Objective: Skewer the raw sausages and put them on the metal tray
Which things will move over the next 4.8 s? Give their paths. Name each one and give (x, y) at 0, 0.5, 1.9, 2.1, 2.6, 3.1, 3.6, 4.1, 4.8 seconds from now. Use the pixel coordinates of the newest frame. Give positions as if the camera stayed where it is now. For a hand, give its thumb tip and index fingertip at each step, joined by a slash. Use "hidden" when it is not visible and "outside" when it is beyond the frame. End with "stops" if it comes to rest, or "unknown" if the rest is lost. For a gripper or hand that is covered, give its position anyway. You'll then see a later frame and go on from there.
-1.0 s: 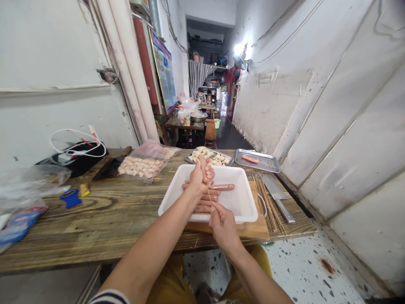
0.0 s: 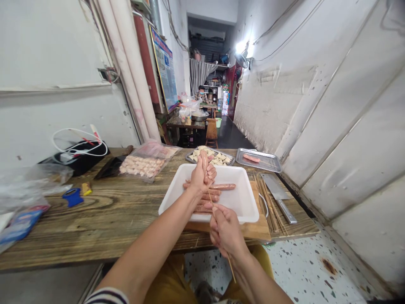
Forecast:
thin bamboo skewer: (221, 235) (220, 231) (228, 228) (229, 230) (231, 234) (232, 232) (234, 230) (233, 231) (232, 238)
left hand: (201, 154)/(212, 158) (204, 154)/(214, 159) (202, 159)/(209, 166) (202, 160)/(209, 166) (203, 161)/(210, 165) (199, 160)/(210, 163) (207, 163)/(212, 164) (203, 160)/(210, 165) (203, 158)/(210, 164)
right hand: (212, 202)/(207, 209) (211, 197)/(206, 204) (216, 194)/(208, 201) (215, 193)/(207, 199) (214, 197)/(208, 206) unknown

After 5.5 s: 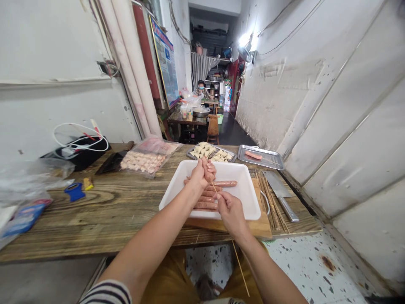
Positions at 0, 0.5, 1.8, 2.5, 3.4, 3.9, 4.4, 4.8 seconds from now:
thin bamboo skewer: (232, 239) (227, 241) (219, 236) (217, 231) (223, 230) (219, 226) (217, 223) (217, 221)
right hand: (218, 194)/(213, 201) (216, 194)/(212, 202) (215, 190)/(208, 194) (215, 187)/(208, 193) (218, 196)/(211, 202) (216, 193)/(208, 197) (215, 190)/(208, 194) (214, 188)/(209, 192)

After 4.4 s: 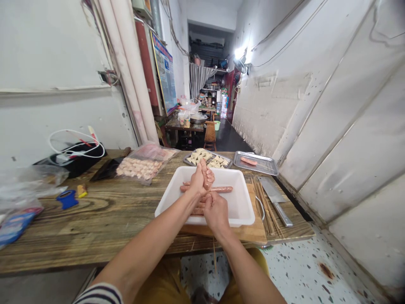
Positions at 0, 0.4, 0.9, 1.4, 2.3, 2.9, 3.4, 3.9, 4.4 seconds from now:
thin bamboo skewer: (213, 229) (212, 227) (218, 228) (218, 226) (212, 220) (211, 218) (221, 222) (219, 222) (217, 221)

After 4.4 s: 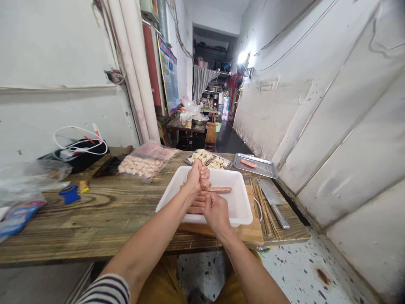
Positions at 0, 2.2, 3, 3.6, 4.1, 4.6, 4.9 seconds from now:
raw pink sausage: (204, 179) (205, 177) (204, 178) (203, 168) (203, 180) stops
thin bamboo skewer: (216, 220) hidden (216, 213) (217, 205) (221, 215) (218, 213) (217, 213)
left hand: (196, 156)/(202, 165) (195, 156)/(204, 160) (196, 156)/(203, 160) (193, 154)/(207, 157) (198, 158)/(200, 164) stops

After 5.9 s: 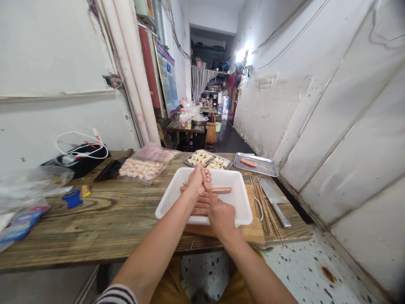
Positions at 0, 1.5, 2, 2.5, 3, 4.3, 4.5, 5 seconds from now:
right hand: (214, 203)/(212, 199) (212, 200)/(207, 207) (214, 205)/(209, 208) (212, 192)/(207, 198) (211, 195)/(205, 199) (211, 199)/(205, 203) stops

